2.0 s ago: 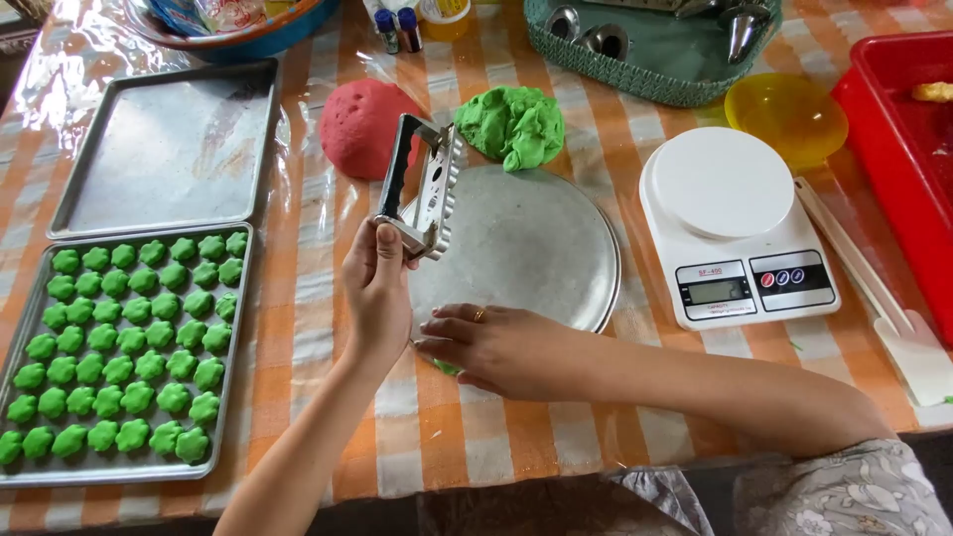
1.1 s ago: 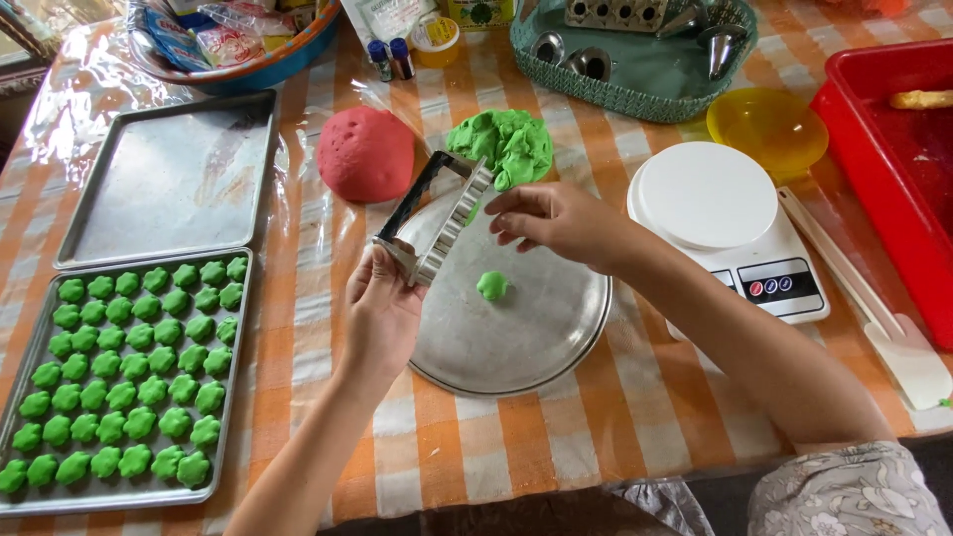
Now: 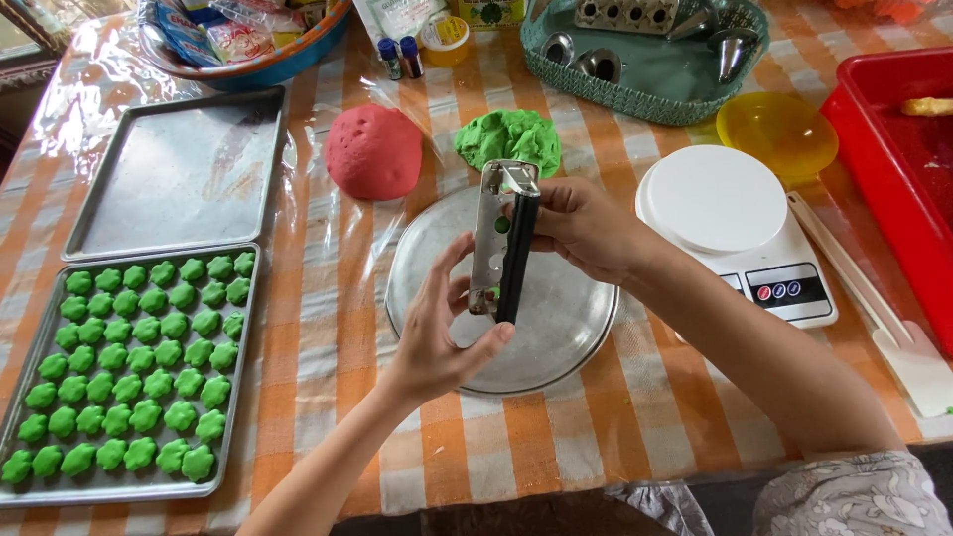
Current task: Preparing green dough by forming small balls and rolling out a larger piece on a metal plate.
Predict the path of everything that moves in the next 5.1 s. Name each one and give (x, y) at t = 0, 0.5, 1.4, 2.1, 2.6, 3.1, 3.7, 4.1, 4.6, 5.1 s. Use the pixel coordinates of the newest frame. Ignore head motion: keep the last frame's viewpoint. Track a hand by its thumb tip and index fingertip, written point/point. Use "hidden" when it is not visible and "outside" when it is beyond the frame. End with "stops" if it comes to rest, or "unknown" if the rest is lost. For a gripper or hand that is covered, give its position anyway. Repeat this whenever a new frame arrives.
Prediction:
metal cookie press with black handle: (505, 240) (503, 242) (478, 234) (472, 242) (472, 239) (476, 238) (443, 223) (437, 224) (424, 219) (455, 235)
small green dough flower: (502, 225) (500, 227) hidden hidden hidden hidden (475, 219) (498, 218) (516, 254) (512, 249)
left hand: (508, 330)/(466, 239) (505, 334)/(472, 243) (479, 311)/(462, 241) (441, 286)/(447, 227) (448, 284)/(450, 231) (455, 286)/(451, 237) (389, 256)/(443, 231) (382, 258)/(437, 231) (372, 255)/(425, 224) (427, 258)/(427, 227)
right hand: (509, 208)/(496, 214) (498, 201)/(491, 213) (525, 200)/(508, 173) (524, 228)/(501, 242) (517, 225)/(501, 241) (524, 233)/(505, 241) (502, 239)/(505, 190) (489, 231)/(492, 216) (538, 228)/(519, 224) (500, 307)/(482, 294)

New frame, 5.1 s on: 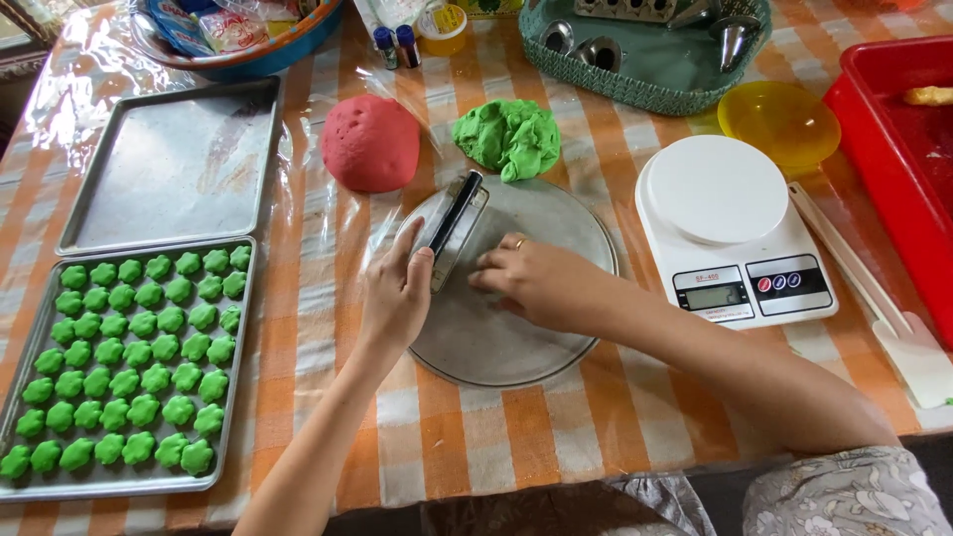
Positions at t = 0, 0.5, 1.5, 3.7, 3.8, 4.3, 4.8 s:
metal cookie press with black handle: (454, 228) (455, 230) (461, 280) (680, 76) stops
empty stained baking tray: (176, 167) (176, 167) (176, 167) (182, 167) (166, 170) outside (103, 86)
baking tray of green cookies: (128, 368) (128, 368) (128, 368) (128, 368) (128, 368) (125, 325) (160, 239)
left hand: (427, 251)/(426, 220) (428, 239)/(435, 230) (441, 261)/(452, 267) unknown
right hand: (500, 300)/(481, 287) (537, 246)/(512, 242) (481, 260)/(456, 237) (254, 199)/(270, 191) (240, 200)/(240, 188) (233, 67)/(232, 53) (438, 96)/(420, 81)

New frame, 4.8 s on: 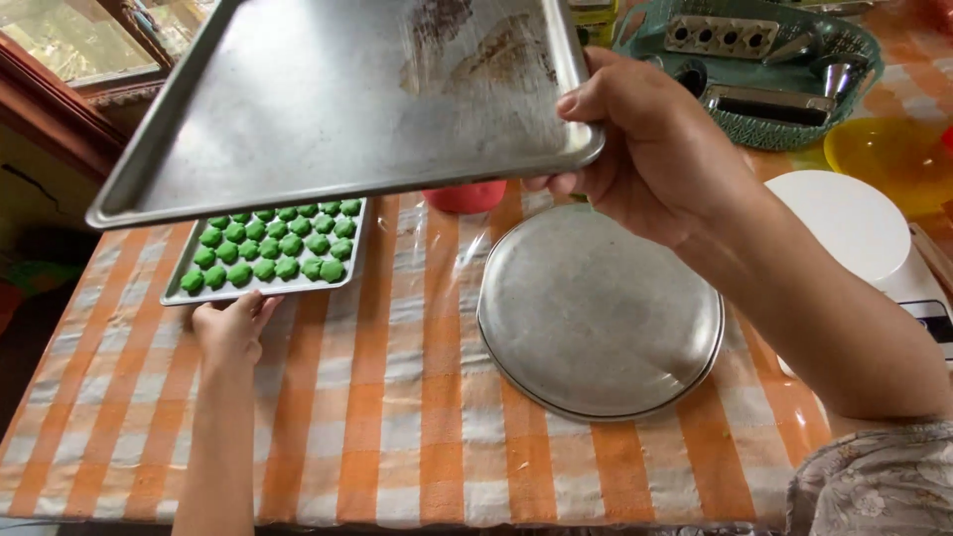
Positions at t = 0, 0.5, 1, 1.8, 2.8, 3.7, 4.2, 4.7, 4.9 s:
empty stained baking tray: (357, 92) (341, 184) (277, 373) (261, 381) (277, 370) stops
baking tray of green cookies: (271, 238) (287, 215) (306, 189) stops
large green dough lump: (604, 161) (604, 161) (604, 161) (604, 161) (690, 83) (595, 185) (593, 169) (660, 136) (674, 134)
left hand: (261, 289)/(250, 288) (216, 268)/(229, 273) (134, 460)/(131, 425) (136, 456)/(129, 424) (684, 145)/(602, 72) (578, 202)/(564, 163) (579, 111)/(586, 121) (560, 90)/(627, 83) (574, 72)/(609, 112)
right hand: (568, 112)/(547, 99) (465, 219)/(437, 191) (373, 453)/(373, 437) (445, 411)/(415, 420) (698, 60)/(673, 43) (593, 225)/(588, 127) (586, 199)/(584, 124) (699, 68)/(686, 99) (740, 32)/(701, 86)

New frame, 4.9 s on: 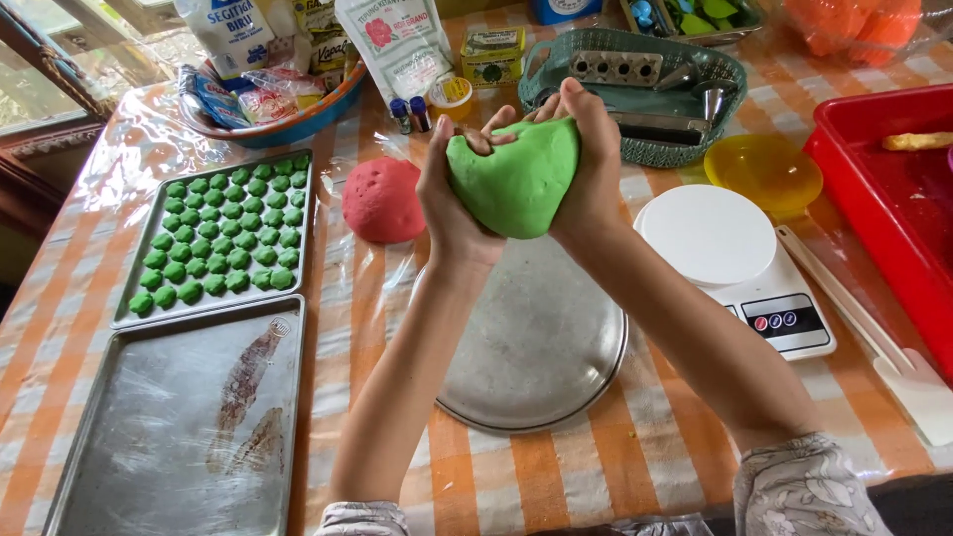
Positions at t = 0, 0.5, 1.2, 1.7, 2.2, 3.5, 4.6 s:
large green dough lump: (514, 177) (502, 212) (530, 139) (519, 174) (517, 174) (506, 199) (494, 185)
white plastic spatula: (868, 332) (868, 332) (853, 314) (846, 305) (912, 237) (479, 103) (471, 79)
left hand: (445, 121)/(480, 155) (423, 123)/(486, 114) (550, 169)/(515, 107) (537, 204)/(500, 132) (521, 187)/(490, 144) (512, 214)/(495, 152) (521, 210)/(489, 177)
right hand: (569, 88)/(552, 131) (519, 127)/(472, 145) (601, 144)/(586, 119) (850, 322)/(847, 297) (903, 280)/(861, 290) (481, 122)/(480, 144) (479, 113)/(480, 135)

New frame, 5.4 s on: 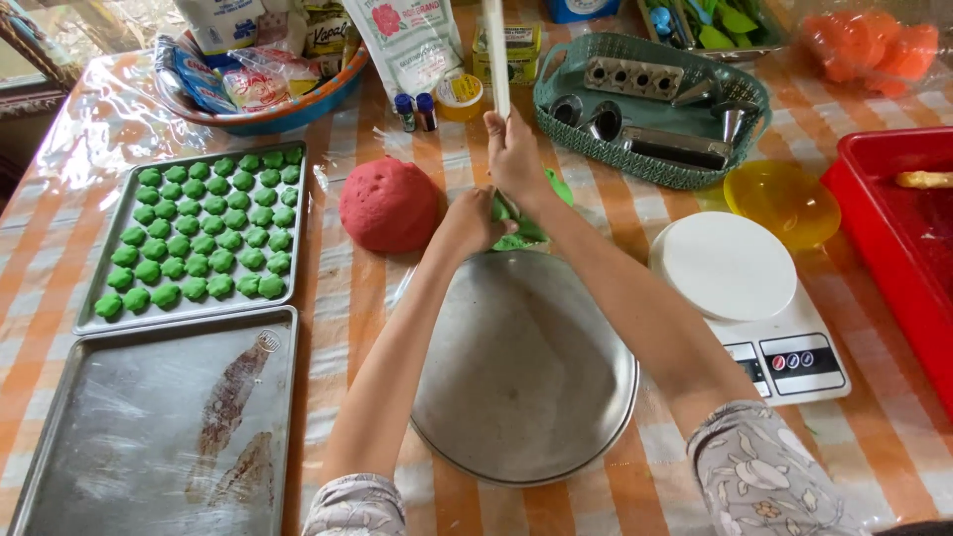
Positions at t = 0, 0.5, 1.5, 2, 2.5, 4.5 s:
large green dough lump: (518, 220) (516, 208) (514, 198) (525, 192) (555, 187) (547, 199)
white plastic spatula: (500, 92) (523, 96) (508, 67) (473, 109) hidden hidden
left hand: (515, 220)/(496, 210) (501, 207)/(491, 202) (500, 221)/(485, 185) (482, 220)/(476, 214) (581, 146)/(591, 160) unknown
right hand: (492, 111)/(487, 114) (510, 105)/(502, 112) (499, 61)/(492, 51) (475, 118)/(483, 112) unknown

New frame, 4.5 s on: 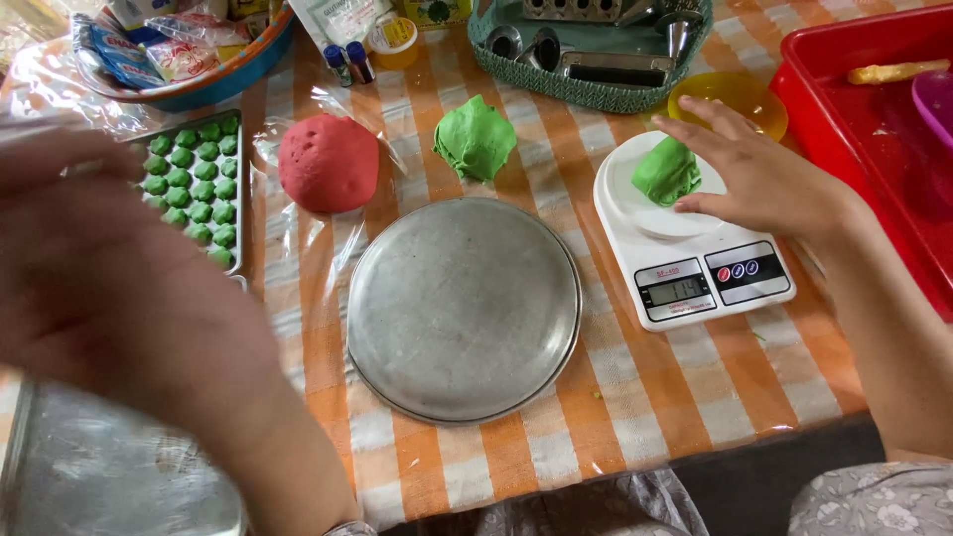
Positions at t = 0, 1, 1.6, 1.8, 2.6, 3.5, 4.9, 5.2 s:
medium green dough portion: (666, 171) (683, 167) (696, 163) (707, 155) (686, 173) (672, 170) stops
small green dough scrap: hidden hidden hidden (771, 103) outside (501, 129) (185, 53) (640, 133)
right hand: (680, 205)/(658, 119) (668, 163)/(674, 132) (739, 123)/(743, 108) (768, 104)/(776, 91) outside (707, 144)/(707, 139) (761, 122)/(741, 109) (735, 138)/(718, 127)

